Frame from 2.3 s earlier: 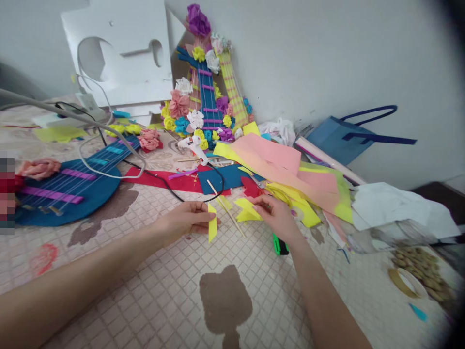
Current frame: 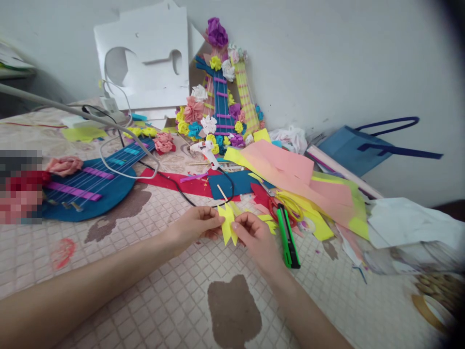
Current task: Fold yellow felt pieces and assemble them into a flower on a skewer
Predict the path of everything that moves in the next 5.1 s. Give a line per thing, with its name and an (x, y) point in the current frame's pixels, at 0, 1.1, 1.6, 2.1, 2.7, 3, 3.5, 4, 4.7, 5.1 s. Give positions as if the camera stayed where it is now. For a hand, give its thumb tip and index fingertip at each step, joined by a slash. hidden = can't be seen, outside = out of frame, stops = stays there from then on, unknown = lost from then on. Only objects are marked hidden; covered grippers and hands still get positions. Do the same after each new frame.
bunch of yellow felt pieces: (227, 224) (223, 225) (220, 221) (219, 220) (221, 224) (221, 225) (222, 225) (225, 224) (221, 228) (217, 218)
yellow felt piece: hidden hidden hidden (231, 216) (224, 228) (230, 222) (231, 222) (228, 224) hidden hidden
left hand: (230, 219)/(221, 224) (229, 219)/(222, 224) (226, 212)/(220, 217) (226, 214)/(219, 218) (228, 217)/(221, 223) (229, 218)/(223, 221) (229, 222)/(224, 215) (227, 218)/(220, 218) (228, 220)/(220, 220) (225, 211)/(215, 212)
right hand: (233, 222)/(236, 228) (229, 229)/(225, 216) (229, 229)/(222, 214) (234, 222)/(235, 213) (230, 225)/(229, 231) (232, 222)/(236, 229) (233, 221)/(236, 229) (230, 223)/(234, 231) (226, 225)/(228, 233) (219, 234)/(218, 209)

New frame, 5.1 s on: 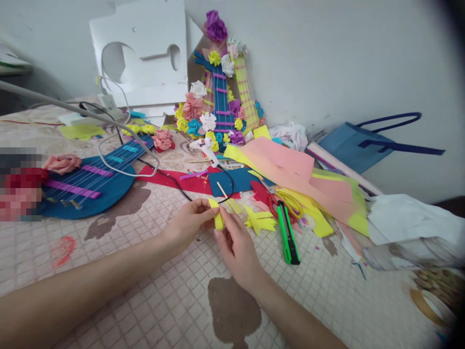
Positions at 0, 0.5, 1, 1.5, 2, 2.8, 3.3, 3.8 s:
left hand: (224, 209)/(215, 209) (219, 205)/(211, 207) (220, 206)/(214, 209) (221, 207)/(216, 209) (227, 212)/(219, 216) stops
right hand: (219, 231)/(217, 207) (219, 229)/(217, 211) (223, 225)/(218, 209) (224, 224)/(218, 209) (226, 217)/(227, 225) (223, 222)/(224, 230) (259, 216)/(261, 219) (255, 222)/(256, 223)

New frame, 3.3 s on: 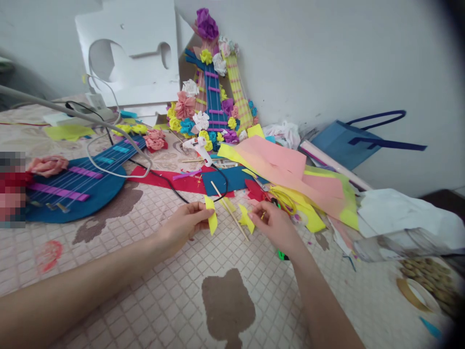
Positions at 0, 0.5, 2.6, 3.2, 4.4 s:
bunch of yellow felt pieces: (211, 215) (213, 217) hidden (206, 224) (204, 223)
yellow felt piece: hidden hidden (243, 230) (227, 226) (224, 221)
right hand: (252, 213)/(254, 216) (249, 220)/(250, 221) (255, 233)/(255, 237) (226, 227)/(230, 228) (227, 219)/(232, 222)

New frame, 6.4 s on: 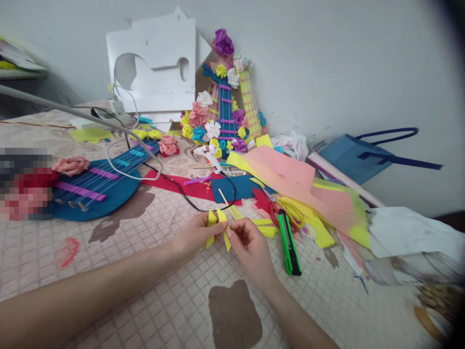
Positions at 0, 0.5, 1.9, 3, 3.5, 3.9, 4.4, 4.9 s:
yellow felt piece: hidden hidden (258, 231) (234, 240) (234, 239) (235, 242) (235, 241) (234, 238)
yellow felt piece: hidden hidden hidden hidden (258, 230) (252, 233) (244, 235) (242, 232)
left hand: (232, 223)/(225, 230) (226, 218)/(230, 223) (227, 216)/(233, 219) (234, 229)/(226, 235) stops
right hand: (230, 232)/(231, 232) (220, 233)/(225, 241) (266, 226)/(265, 227) (241, 231)/(243, 223) (267, 232)/(264, 233) (252, 229)/(256, 229) (242, 228)/(243, 228) (243, 226)/(246, 223)

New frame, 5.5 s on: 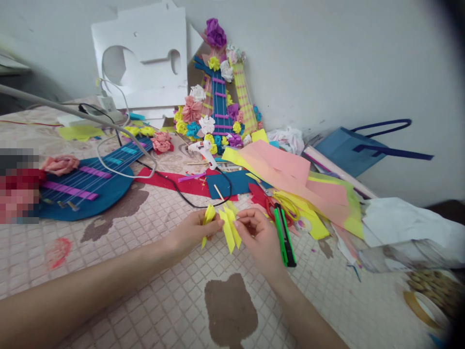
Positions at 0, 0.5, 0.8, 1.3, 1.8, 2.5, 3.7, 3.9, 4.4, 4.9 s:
bunch of yellow felt pieces: (208, 223) (209, 222) (206, 221) (205, 219) (209, 222) (216, 232) (219, 237) (220, 238) (216, 238) (211, 237)
yellow felt piece: (228, 233) (228, 235) (226, 229) (224, 224) (232, 226) hidden hidden hidden hidden hidden
left hand: (228, 221)/(223, 229) (229, 223)/(222, 230) (227, 219)/(221, 224) (225, 216)/(220, 221) (223, 213)/(223, 221) (223, 211)/(232, 224) (206, 231)/(210, 236) (207, 236)/(213, 239) (207, 236)/(216, 236) (203, 237)/(207, 238)
right hand: (237, 223)/(239, 218) (233, 225)/(233, 223) (237, 223)/(232, 220) (233, 228)/(224, 220) (232, 223)/(236, 230) (217, 227)/(218, 229) (252, 213)/(239, 212) (237, 218)/(224, 218) (222, 228)/(218, 224) (222, 238)/(219, 242)

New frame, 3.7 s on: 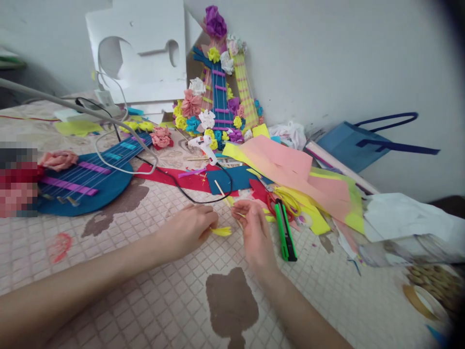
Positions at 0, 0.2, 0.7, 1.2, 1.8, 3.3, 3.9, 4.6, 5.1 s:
bunch of yellow felt pieces: (220, 232) (220, 233) (217, 234) (211, 232) (211, 233) (214, 234) (216, 231) (207, 208) (203, 204)
small clear spool: (301, 219) (301, 219) (301, 219) (301, 219) (301, 219) (301, 219) (301, 219) (312, 219) (317, 219)
left hand: (207, 226)/(211, 231) (207, 231)/(214, 235) (208, 232)/(217, 232) (204, 233)/(208, 233) (204, 233)/(208, 233) (208, 232)/(210, 235) (209, 230)/(209, 235) (209, 206)/(204, 213) (205, 205)/(202, 207)
right hand: (253, 208)/(240, 207) (238, 213)/(225, 213) (223, 223)/(219, 219) (223, 233)/(220, 237) (223, 234)/(221, 238) (220, 235)/(217, 237) (221, 232)/(218, 229) (302, 222)/(304, 214) (314, 219)/(322, 217)

